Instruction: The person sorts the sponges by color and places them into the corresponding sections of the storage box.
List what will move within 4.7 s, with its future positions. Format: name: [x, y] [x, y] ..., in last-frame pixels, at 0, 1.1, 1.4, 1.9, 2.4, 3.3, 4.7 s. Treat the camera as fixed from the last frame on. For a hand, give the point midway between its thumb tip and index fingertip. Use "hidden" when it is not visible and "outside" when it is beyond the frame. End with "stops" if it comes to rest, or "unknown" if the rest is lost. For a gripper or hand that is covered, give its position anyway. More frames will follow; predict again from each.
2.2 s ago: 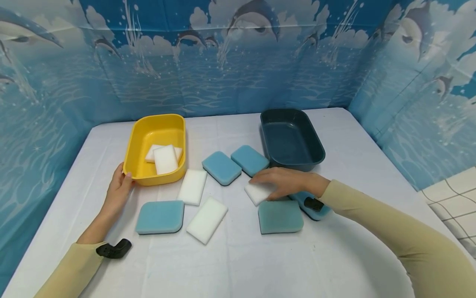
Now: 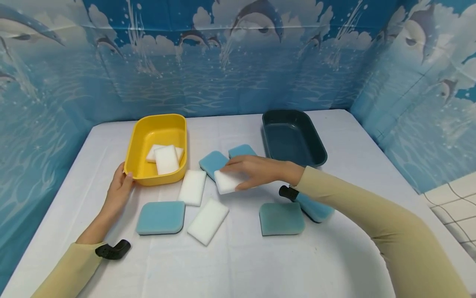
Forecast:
white sponge: [228, 181] [198, 160] [188, 156] [177, 153] [172, 150] [164, 140] [168, 137]
right hand: [236, 181] [205, 161] [194, 157] [184, 155] [179, 151] [170, 140] [181, 150]

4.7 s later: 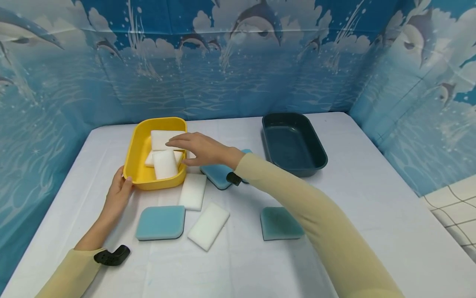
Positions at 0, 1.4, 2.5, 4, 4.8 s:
white sponge: [208, 226] [208, 226] [208, 226] [194, 200] [182, 180]
right hand: [181, 153] [213, 212] [218, 220] [209, 195] [197, 176]

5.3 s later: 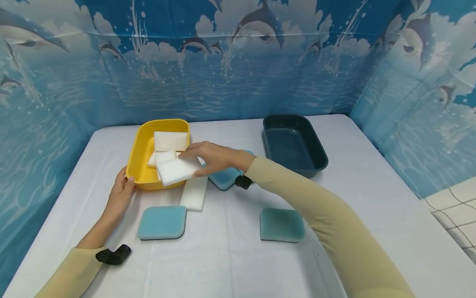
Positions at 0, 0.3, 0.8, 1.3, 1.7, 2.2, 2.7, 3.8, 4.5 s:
white sponge: [178, 169] [173, 164] [167, 161] [165, 157] [164, 154] [164, 162] stops
right hand: [193, 167] [187, 163] [181, 160] [179, 155] [177, 153] [180, 147] [189, 152] [206, 173] [202, 196]

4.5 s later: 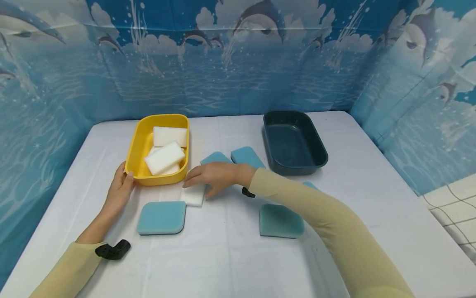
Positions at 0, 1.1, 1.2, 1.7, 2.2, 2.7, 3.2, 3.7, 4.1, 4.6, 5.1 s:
white sponge: [193, 194] [193, 194] [193, 195] [192, 195] [191, 194] [189, 192] [185, 183] [177, 170] [172, 164] [164, 152] [154, 145]
right hand: [202, 192] [199, 194] [199, 194] [198, 195] [198, 193] [196, 192] [191, 184] [182, 172] [178, 165] [170, 152] [160, 146]

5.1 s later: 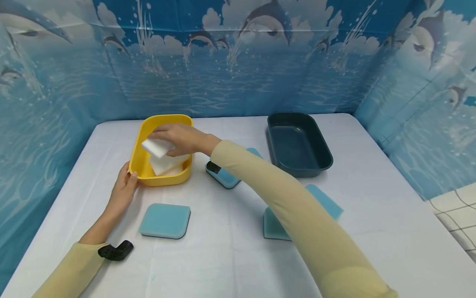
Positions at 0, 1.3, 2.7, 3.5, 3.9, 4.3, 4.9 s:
left hand: [140, 165] [140, 165] [141, 166] [143, 185] [159, 203] [173, 210] [182, 219]
right hand: [164, 147] [172, 141] [217, 196] [265, 213] [297, 193] [333, 167] [339, 157]

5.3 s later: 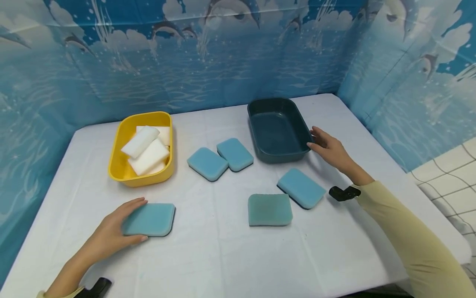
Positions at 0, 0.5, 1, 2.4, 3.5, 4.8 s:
blue sponge: [149, 219] [151, 214] [177, 193] [253, 139] [281, 122] [275, 133]
left hand: [157, 217] [159, 212] [181, 193] [258, 138] [285, 120] [264, 125]

